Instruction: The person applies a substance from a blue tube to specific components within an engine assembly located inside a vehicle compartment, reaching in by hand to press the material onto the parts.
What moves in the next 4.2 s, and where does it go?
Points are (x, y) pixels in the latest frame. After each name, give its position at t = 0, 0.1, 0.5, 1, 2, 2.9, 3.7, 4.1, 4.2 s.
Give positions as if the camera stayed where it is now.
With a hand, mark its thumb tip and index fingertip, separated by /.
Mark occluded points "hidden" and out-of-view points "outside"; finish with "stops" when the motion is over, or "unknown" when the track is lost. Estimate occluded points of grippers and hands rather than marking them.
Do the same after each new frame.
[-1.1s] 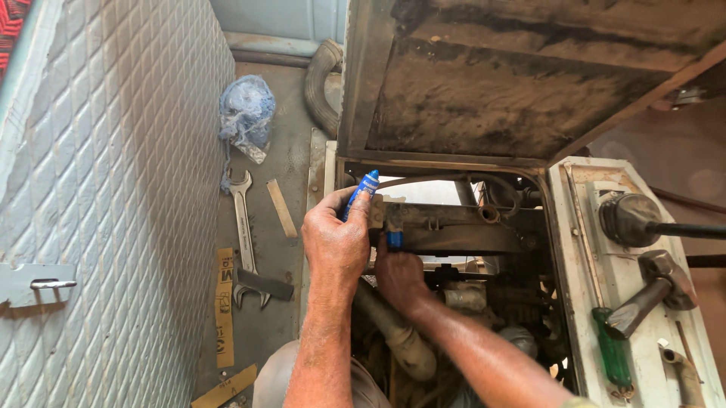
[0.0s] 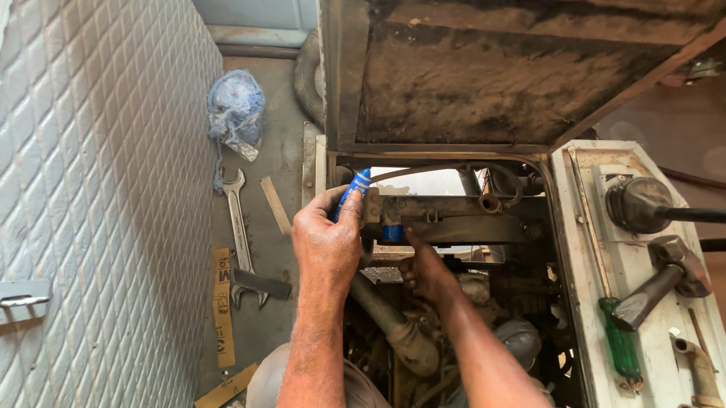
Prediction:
right hand: (410, 229)/(393, 251) (414, 227)/(391, 247) (417, 241)/(388, 245) (381, 264)/(403, 234) (389, 256)/(379, 234) (422, 237)/(400, 231) (425, 240)/(385, 231) stops

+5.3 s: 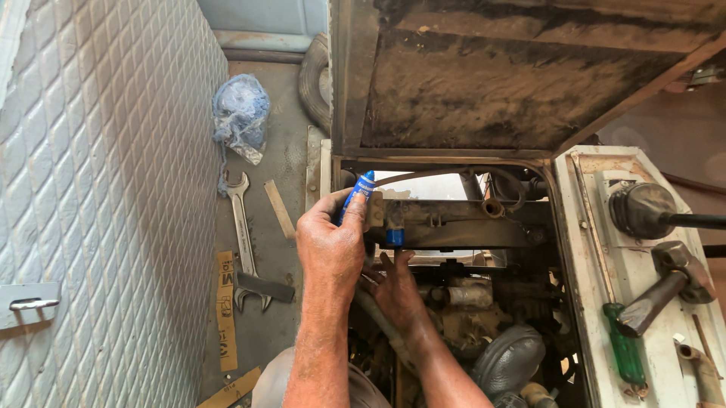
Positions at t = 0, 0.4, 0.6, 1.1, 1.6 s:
right hand: (414, 250)/(384, 242) (427, 251)/(401, 243) (428, 244)/(402, 232) (420, 246)/(382, 232) (409, 254)/(392, 237)

